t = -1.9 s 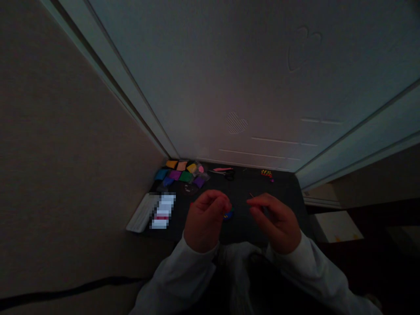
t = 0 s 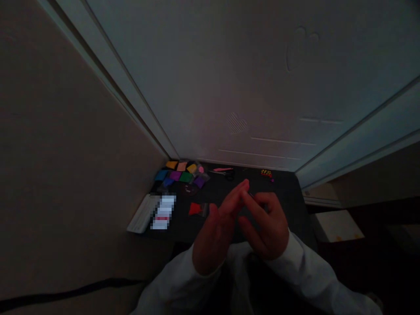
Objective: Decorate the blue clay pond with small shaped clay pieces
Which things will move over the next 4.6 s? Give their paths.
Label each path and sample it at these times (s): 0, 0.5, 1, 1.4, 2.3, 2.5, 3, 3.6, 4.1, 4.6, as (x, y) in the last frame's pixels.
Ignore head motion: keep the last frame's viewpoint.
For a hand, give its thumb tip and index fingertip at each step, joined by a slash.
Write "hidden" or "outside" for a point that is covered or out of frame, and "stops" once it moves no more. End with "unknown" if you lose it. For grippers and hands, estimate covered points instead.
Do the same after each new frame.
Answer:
small red clay piece: (242, 190) (248, 187) (249, 188) (250, 189) (254, 195) (251, 192) (252, 190) (253, 189) hidden hidden
left hand: (213, 200)/(247, 187) (213, 207)/(247, 188) (215, 202)/(248, 188) (218, 200)/(249, 188) (217, 188)/(257, 186) (214, 187)/(256, 185) (213, 187)/(255, 186) (211, 190)/(256, 187) (217, 192)/(261, 191) (214, 194)/(258, 191)
right hand: (245, 219)/(246, 191) (247, 218)/(249, 189) (248, 222)/(247, 194) (250, 216)/(251, 189) (256, 203)/(254, 187) (256, 207)/(252, 188) (252, 210)/(250, 187) (253, 212)/(252, 186) (254, 218)/(253, 194) (252, 219)/(251, 194)

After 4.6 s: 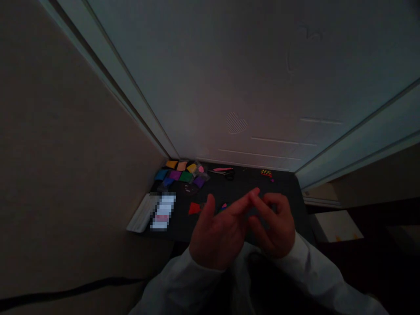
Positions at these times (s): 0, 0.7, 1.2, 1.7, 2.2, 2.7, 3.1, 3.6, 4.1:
small red clay piece: hidden hidden (250, 200) (254, 202) (250, 206) (239, 209) (241, 211) (249, 215) (249, 215)
left hand: (215, 195)/(259, 192) (212, 195)/(256, 193) (211, 199)/(257, 196) (216, 201)/(260, 199) (239, 216)/(249, 206) (236, 216)/(238, 209) (238, 217)/(240, 211) (245, 221)/(246, 212) (244, 219)/(247, 214)
right hand: (252, 220)/(252, 195) (248, 223)/(246, 197) (253, 219)/(252, 196) (259, 216)/(257, 194) (256, 214)/(249, 200) (246, 220)/(237, 206) (248, 219)/(243, 210) (256, 220)/(252, 214) (256, 219)/(252, 213)

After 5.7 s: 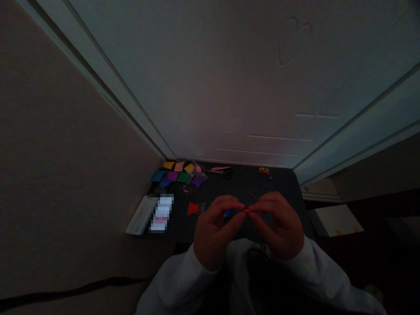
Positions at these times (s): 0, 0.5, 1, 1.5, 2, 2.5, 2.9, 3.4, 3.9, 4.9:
left hand: (242, 216)/(243, 210) (238, 214)/(242, 209) (236, 215)/(240, 209) (240, 219)/(243, 213) (240, 218)/(243, 214) (238, 218)/(240, 211) (238, 217)/(241, 212) (238, 216)/(240, 214) (237, 214)/(241, 213) (223, 206)/(227, 204)

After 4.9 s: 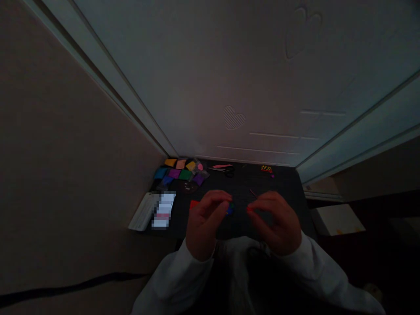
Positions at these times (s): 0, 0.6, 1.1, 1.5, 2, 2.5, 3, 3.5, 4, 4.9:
small red clay piece: (249, 209) (245, 207) (253, 206) (248, 204) (253, 207) (252, 206) (250, 203) (255, 201) (255, 202) (250, 205)
left hand: (225, 204)/(230, 202) (243, 211)/(246, 210) (233, 204)/(235, 204) (236, 206)/(238, 205) (230, 203)/(226, 203) (232, 208)/(222, 206) (231, 206)/(229, 206) (226, 201)/(229, 204) (226, 201)/(225, 204) (225, 201)/(223, 203)
right hand: (251, 214)/(249, 208) (250, 214)/(243, 208) (258, 211)/(255, 208) (251, 212)/(250, 208) (255, 209)/(258, 206) (254, 208)/(255, 206) (254, 207)/(252, 205) (260, 199)/(252, 205) (256, 202)/(249, 203) (253, 207)/(259, 203)

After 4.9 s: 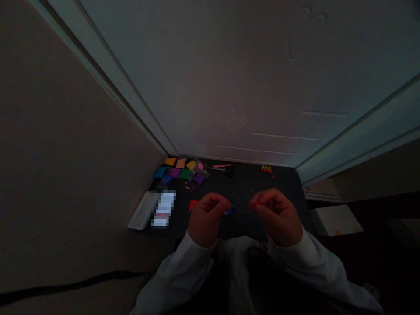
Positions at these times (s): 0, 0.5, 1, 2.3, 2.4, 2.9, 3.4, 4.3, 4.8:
small red clay piece: (253, 206) (253, 208) (253, 206) (266, 209) (264, 209) (262, 208) (260, 210) stops
left hand: (227, 201)/(225, 203) (187, 182)/(191, 191) unknown
right hand: (256, 208)/(262, 203) (259, 203)/(257, 202) (261, 200)/(257, 204) (268, 209)/(267, 208) (265, 210)/(265, 206) (266, 208)/(264, 207) (257, 211)/(265, 210) (241, 224)/(256, 211) (240, 226)/(249, 204)

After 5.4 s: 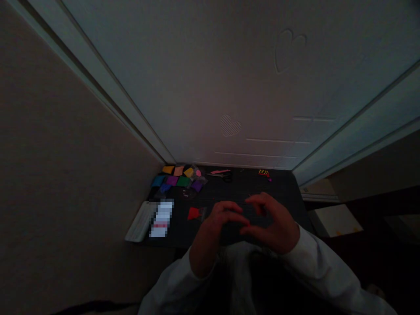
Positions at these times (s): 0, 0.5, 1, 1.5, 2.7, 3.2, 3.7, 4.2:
left hand: (219, 215)/(247, 224) (246, 230)/(255, 228) (237, 226)/(243, 230) (248, 233)/(252, 233) (242, 220)/(243, 216) (223, 208)/(224, 209) (220, 203)/(220, 203) (218, 216)/(217, 215)
right hand: (241, 234)/(246, 204) (239, 230)/(241, 206) (241, 236)/(242, 203) (242, 231)/(238, 206) (242, 216)/(243, 213) (228, 218)/(228, 208) (228, 210)/(227, 201) (231, 215)/(229, 209)

